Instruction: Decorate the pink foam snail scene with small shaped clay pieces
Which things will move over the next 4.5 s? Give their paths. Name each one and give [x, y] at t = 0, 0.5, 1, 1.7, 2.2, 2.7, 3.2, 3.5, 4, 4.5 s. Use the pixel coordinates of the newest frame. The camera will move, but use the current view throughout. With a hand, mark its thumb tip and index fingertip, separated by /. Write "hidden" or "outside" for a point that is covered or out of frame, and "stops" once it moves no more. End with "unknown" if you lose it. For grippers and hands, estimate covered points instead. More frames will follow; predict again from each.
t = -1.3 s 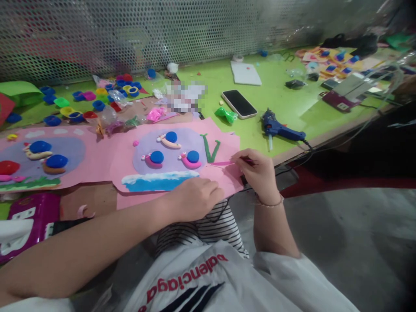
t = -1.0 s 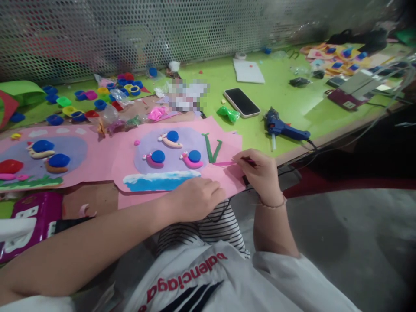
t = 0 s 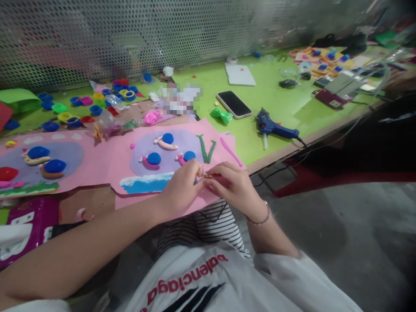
small green clay piece: [206, 176] [207, 168] [209, 161] [207, 163] [218, 153] [192, 143] [177, 144] [169, 144] [157, 145] [150, 149]
left hand: [206, 176]/[200, 178] [209, 194]/[208, 185] [210, 193]/[208, 179] [211, 193]/[207, 181] [211, 194]/[211, 176] [180, 160]/[184, 152] [124, 149]/[120, 136] [134, 147]/[131, 134] [161, 148]/[156, 143] [149, 149]/[154, 148]
right hand: [208, 181]/[207, 178] [208, 166]/[201, 166] [213, 161]/[207, 163] [210, 162]/[205, 165] [221, 154]/[217, 155] [195, 142]/[195, 143] [162, 131]/[164, 130] [159, 126]/[167, 131] [148, 141]/[162, 149] [148, 146]/[155, 155]

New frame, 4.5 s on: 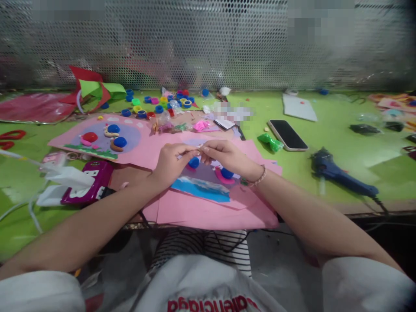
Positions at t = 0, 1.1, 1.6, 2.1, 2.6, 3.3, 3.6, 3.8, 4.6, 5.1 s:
left hand: [198, 151]/[200, 152] [200, 151]/[204, 148] [207, 161]/[206, 155] [206, 157]/[204, 165] [200, 149]/[202, 157] [208, 162]/[212, 156] [210, 170]/[216, 160] [210, 170]/[216, 161] [203, 154]/[211, 154] [206, 162]/[210, 153]
right hand: [201, 149]/[201, 158] [200, 154]/[207, 158] [202, 156]/[212, 160] [200, 164]/[206, 162] [207, 148]/[214, 159] [202, 156]/[216, 160] [202, 163]/[210, 165] [201, 161]/[210, 166] [201, 164]/[208, 164] [204, 163]/[204, 161]

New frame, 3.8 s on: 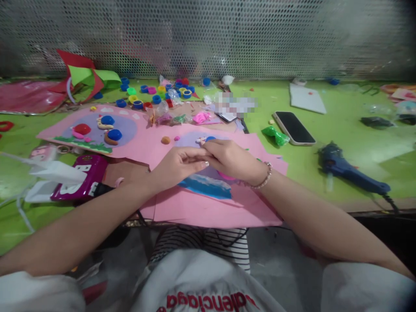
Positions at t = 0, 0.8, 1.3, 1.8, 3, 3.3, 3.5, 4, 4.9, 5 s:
left hand: [210, 166]/[217, 155] [203, 148]/[211, 148] [206, 156]/[210, 147] [205, 157]/[215, 148] [207, 161]/[205, 158] [205, 152]/[203, 158] [206, 150]/[205, 156] [206, 157]/[212, 160] [205, 165]/[215, 162] [209, 165]/[215, 166]
right hand: [201, 156]/[211, 161] [201, 159]/[208, 159] [204, 158]/[205, 156] [204, 155]/[211, 157] [199, 151]/[214, 161] [204, 139]/[219, 154] [207, 136]/[216, 152] [197, 149]/[213, 160] [201, 153]/[210, 155] [200, 155]/[207, 157]

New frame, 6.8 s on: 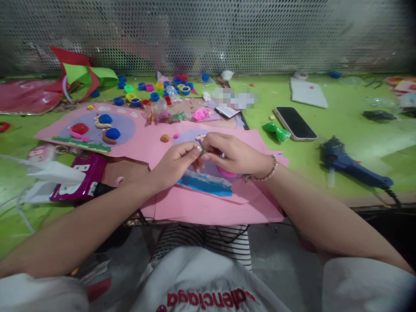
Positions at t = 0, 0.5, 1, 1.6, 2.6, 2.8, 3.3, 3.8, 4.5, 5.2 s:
left hand: [205, 148]/[202, 163] [203, 153]/[202, 165] [200, 146]/[198, 157] [203, 150]/[201, 166] [207, 154]/[201, 169] [203, 149]/[201, 168] [206, 154]/[203, 168] [206, 152]/[197, 166] [200, 147]/[197, 160] [209, 157]/[206, 169]
right hand: [204, 156]/[208, 157] [207, 153]/[207, 160] [208, 153]/[202, 154] [202, 158]/[205, 159] [202, 165]/[203, 165] [203, 161]/[205, 166] [201, 162]/[209, 162] [202, 161]/[204, 165] [203, 157]/[207, 162] [205, 155]/[212, 166]

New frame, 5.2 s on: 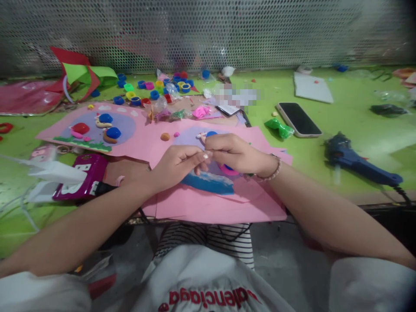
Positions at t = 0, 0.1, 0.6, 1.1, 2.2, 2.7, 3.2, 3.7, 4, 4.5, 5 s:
left hand: [209, 155]/[206, 168] [209, 152]/[209, 164] [202, 153]/[210, 157] [205, 162]/[205, 169] [206, 159]/[207, 172] [209, 155]/[209, 164] [206, 150]/[209, 160] [203, 161]/[208, 164] [210, 158]/[210, 162] [210, 156]/[206, 163] [204, 149]/[202, 160]
right hand: [205, 154]/[213, 165] [206, 148]/[213, 163] [209, 147]/[213, 160] [205, 154]/[216, 159] [202, 146]/[213, 163] [204, 153]/[212, 161] [207, 137]/[217, 151] [202, 153]/[218, 153] [203, 151]/[214, 159] [205, 141]/[215, 156] [206, 149]/[209, 160]

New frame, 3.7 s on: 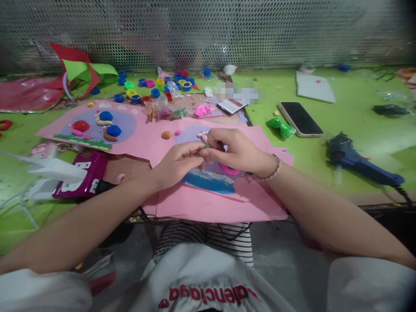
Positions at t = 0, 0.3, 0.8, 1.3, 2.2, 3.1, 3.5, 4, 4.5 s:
left hand: [205, 159]/[209, 162] [211, 156]/[211, 161] [211, 154]/[207, 162] [205, 147]/[203, 158] [211, 158]/[201, 162] [204, 146]/[200, 154] [203, 144]/[200, 153] [203, 146]/[202, 158] [207, 150]/[203, 161]
right hand: [203, 152]/[219, 152] [205, 150]/[216, 157] [206, 139]/[216, 155] [207, 147]/[211, 158] [205, 157]/[219, 165] [207, 150]/[210, 155] [212, 142]/[216, 149] [207, 150]/[213, 155] [209, 151]/[212, 157]

